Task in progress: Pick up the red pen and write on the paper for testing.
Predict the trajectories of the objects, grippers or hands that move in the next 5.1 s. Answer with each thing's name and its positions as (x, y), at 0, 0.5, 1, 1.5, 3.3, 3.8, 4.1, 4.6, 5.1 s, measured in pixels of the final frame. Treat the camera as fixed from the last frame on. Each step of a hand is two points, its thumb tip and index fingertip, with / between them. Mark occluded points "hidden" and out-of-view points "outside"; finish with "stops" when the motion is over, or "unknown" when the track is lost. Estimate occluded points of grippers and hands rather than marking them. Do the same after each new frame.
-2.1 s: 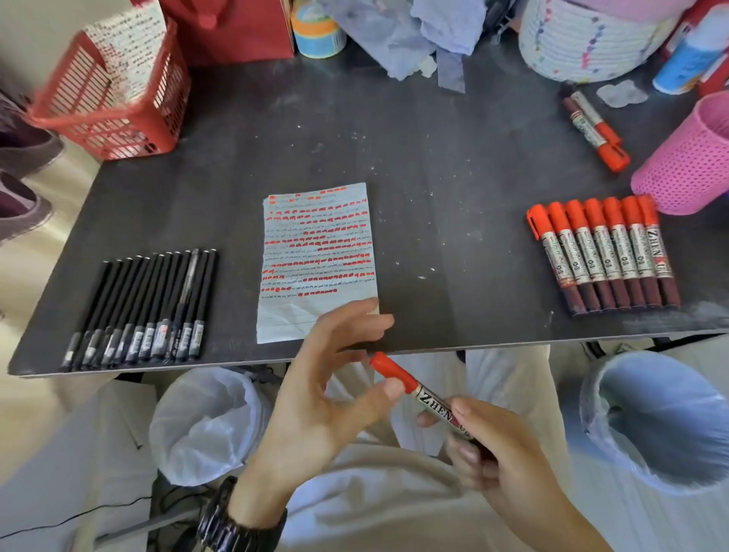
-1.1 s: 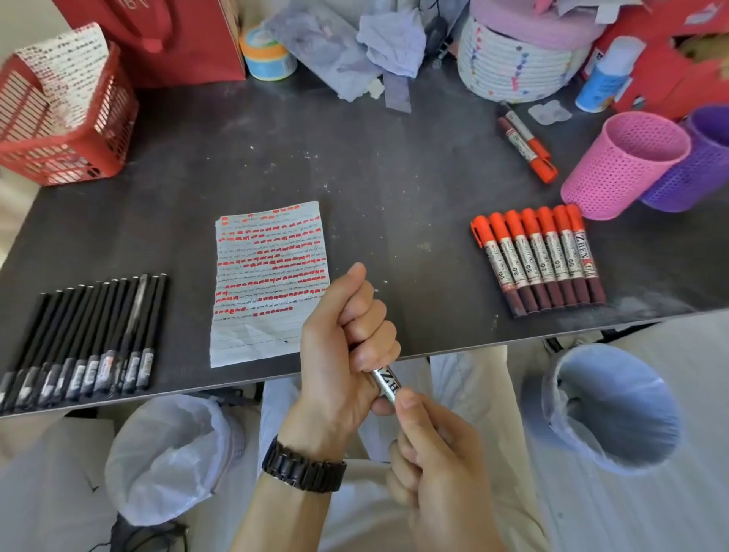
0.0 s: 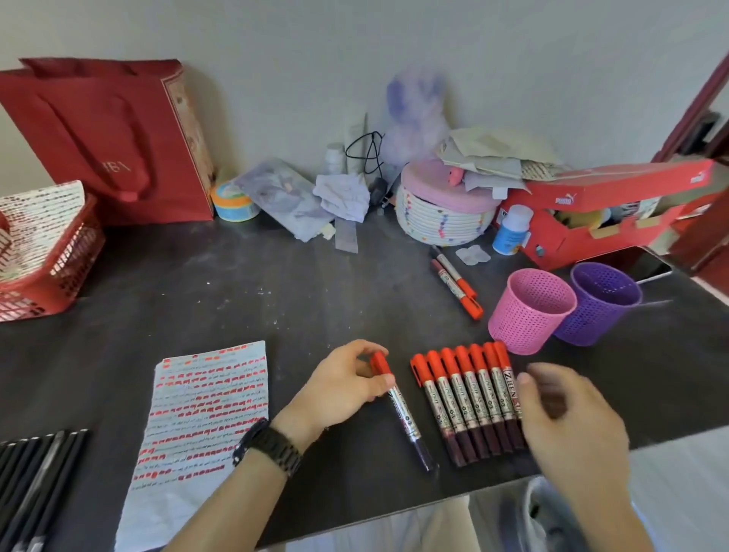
red-capped marker: (402, 412) (415, 415) (424, 418) (418, 423) stops
red-capped marker: (456, 289) (456, 289) (456, 289) (456, 289) (260, 419) (306, 400) (332, 390) (372, 374) (294, 424)
red marker cap: (472, 308) (472, 308) (472, 308) (472, 308) (207, 470) (167, 469) (142, 469) (101, 468) (197, 465)
left hand: (391, 378)/(386, 354) (408, 377)/(406, 343) (416, 379)/(410, 350) (440, 298)/(425, 297) (201, 474)/(188, 507) unknown
right hand: (519, 385)/(523, 374) (502, 369)/(500, 362) (521, 373)/(510, 363) (515, 381)/(511, 373) (226, 381)/(227, 449) unknown

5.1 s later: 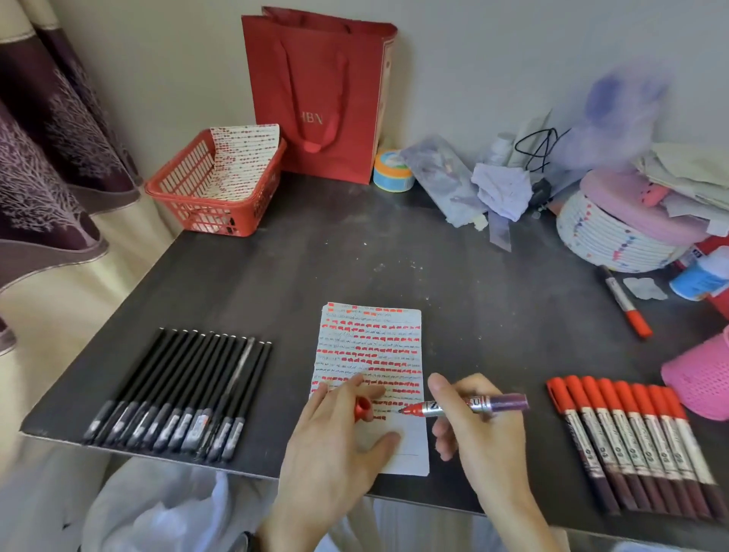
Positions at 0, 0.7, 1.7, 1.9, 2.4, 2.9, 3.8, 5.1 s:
red-capped marker: (469, 405) (443, 398) (463, 393) (474, 394) (564, 437) (631, 423) (545, 423) (527, 450)
red marker cap: (361, 407) (358, 403) (356, 404) (356, 406) (391, 382) (481, 358) (485, 370) (489, 391)
left hand: (395, 439)/(380, 397) (397, 436)/(373, 392) (398, 435)/(374, 390) (392, 424)/(372, 408) (386, 400)/(402, 433) (520, 364)/(523, 364) (542, 388)/(526, 383) (543, 402)/(541, 419)
right hand: (431, 377)/(441, 405) (414, 387)/(427, 411) (434, 368)/(445, 400) (462, 361)/(451, 394) (564, 420)/(552, 428) (654, 421)/(621, 413) (564, 432)/(532, 419) (546, 475)/(523, 480)

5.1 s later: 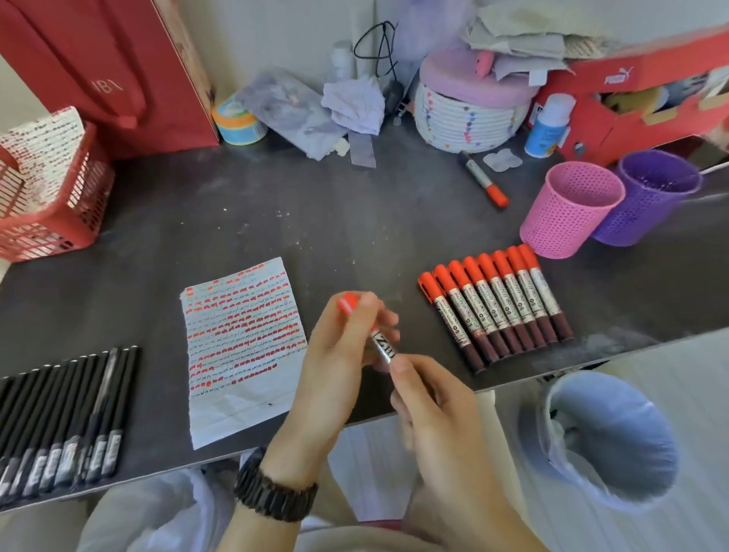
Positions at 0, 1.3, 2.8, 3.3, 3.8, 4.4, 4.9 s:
red-capped marker: (383, 345) (410, 309) stops
red-capped marker: (483, 180) (483, 180) (354, 318) (336, 382) (394, 366) (363, 309) (339, 314)
red marker cap: (351, 305) (408, 282) stops
red marker cap: (498, 197) (498, 197) (301, 343) (299, 392) (298, 442) (250, 366) (260, 363)
left hand: (371, 297)/(383, 313) (421, 250)/(400, 241) (296, 340)/(301, 336) (270, 390)/(281, 424) (253, 402)/(269, 464) (272, 381)/(248, 352) (278, 379)/(253, 351)
right hand: (396, 360)/(374, 373) (561, 272)/(546, 275) (328, 317)/(336, 303) unknown

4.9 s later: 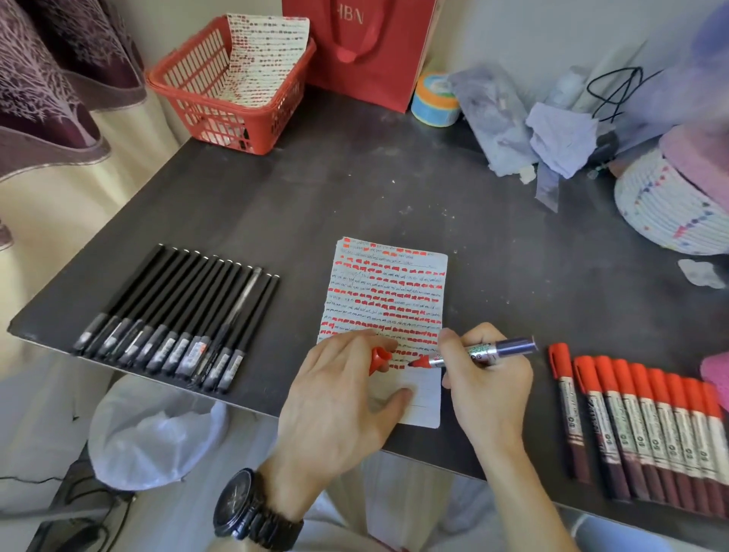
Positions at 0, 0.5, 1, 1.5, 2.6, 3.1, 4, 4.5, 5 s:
red-capped marker: (475, 354) (467, 355) (470, 355) (509, 350) (648, 412) (617, 420) (549, 464) (560, 490) (610, 473)
red marker cap: (379, 360) (377, 358) (377, 359) (375, 357) (493, 345) (517, 379) (528, 421) (537, 453) (576, 404)
left hand: (406, 394)/(388, 350) (407, 392)/(387, 353) (407, 392)/(388, 354) (412, 393)/(389, 352) (477, 321)/(496, 357) (506, 348)/(496, 394) (533, 298)/(520, 353) (541, 337)/(513, 380) (577, 419)/(576, 394)
right hand: (444, 332)/(455, 363) (440, 338)/(447, 366) (438, 336)/(450, 367) (477, 321)/(481, 353) (688, 391)/(594, 392) (652, 394)/(575, 399) (514, 465)/(479, 480) (529, 479)/(504, 510) (560, 471)/(542, 470)

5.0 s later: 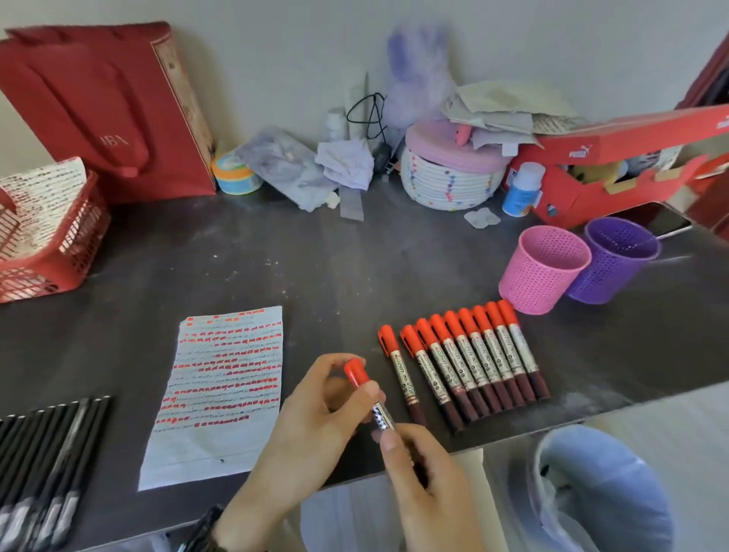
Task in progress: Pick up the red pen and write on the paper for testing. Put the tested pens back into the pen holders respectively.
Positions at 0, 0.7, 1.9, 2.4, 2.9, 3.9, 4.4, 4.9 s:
red-capped marker: (432, 378) (432, 378) (400, 382) (368, 360) (310, 299) (348, 335) (361, 305) (330, 288)
red-capped marker: (402, 374) (402, 374) (387, 387) (362, 361) (301, 297) (335, 329) (353, 297) (313, 280)
red-capped marker: (382, 417) (388, 375) (370, 391) (357, 378) (294, 293) (331, 322) (357, 313) (319, 298)
red marker cap: (357, 373) (384, 331) hidden hidden hidden hidden hidden hidden
bunch of three red-capped markers: (459, 365) (459, 365) (452, 356) (423, 363) (434, 338) (417, 312) (381, 258) (444, 251)
left hand: (375, 383)/(369, 363) (412, 330)/(381, 307) (348, 380)/(398, 361) (336, 374)/(356, 356) (342, 284)/(320, 304) (376, 300)/(376, 306) (386, 298)/(370, 299) (354, 269)/(347, 284)
right hand: (380, 433)/(368, 440) (437, 365)/(461, 337) (432, 368)/(468, 349) (414, 373)/(439, 354) (416, 343)/(432, 334) (429, 274)/(422, 287) (359, 230)/(401, 264) (412, 200)/(423, 243)

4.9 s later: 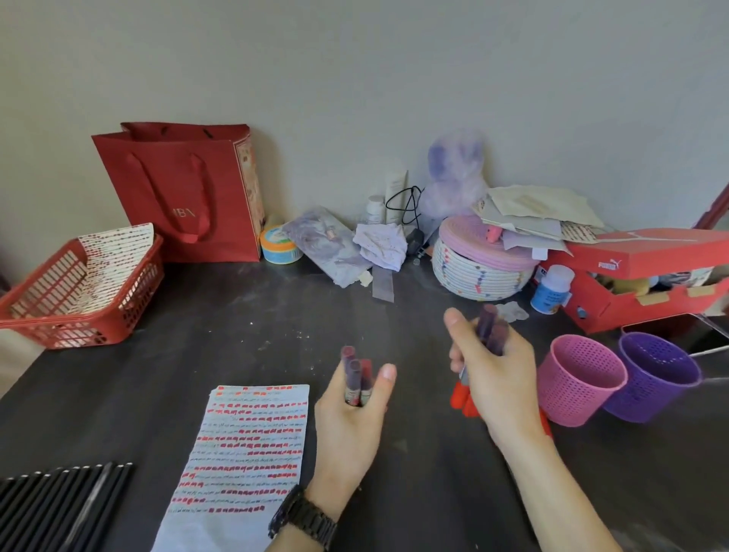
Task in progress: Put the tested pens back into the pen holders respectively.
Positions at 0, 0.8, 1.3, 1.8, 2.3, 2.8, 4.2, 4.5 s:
red-capped marker: (364, 387) (489, 393) (527, 483) (454, 397) (398, 364) (407, 375) (550, 332) (557, 349)
red-capped marker: (349, 376) (484, 384) (521, 477) (448, 393) (387, 369) (396, 378) (545, 327) (553, 344)
red-capped marker: (352, 394) (475, 395) (517, 480) (441, 394) (374, 365) (382, 377) (537, 324) (549, 343)
bunch of three red-capped markers: (477, 362) (588, 409) (610, 467) (586, 471) (513, 375) (482, 386) (628, 334) (572, 346)
red-capped marker: (529, 467) (529, 467) (529, 467) (546, 480) (509, 336) (475, 372) (637, 312) (587, 332)
bunch of three red-capped markers: (546, 428) (546, 428) (566, 471) (487, 382) (394, 337) (402, 351) (572, 318) (571, 330)
left hand: (389, 370)/(380, 380) (506, 405)/(501, 397) (498, 462)/(564, 470) (481, 416)/(468, 399) (414, 366)/(406, 353) (423, 372)/(408, 359) (590, 323)/(566, 301) (567, 298)/(545, 288)
right hand: (450, 311)/(457, 351) (554, 404)/(562, 403) (586, 468)/(594, 455) (543, 488)/(516, 461) (476, 345)/(490, 336) (438, 377)/(449, 372) (585, 306)/(605, 298) (596, 300)/(590, 290)

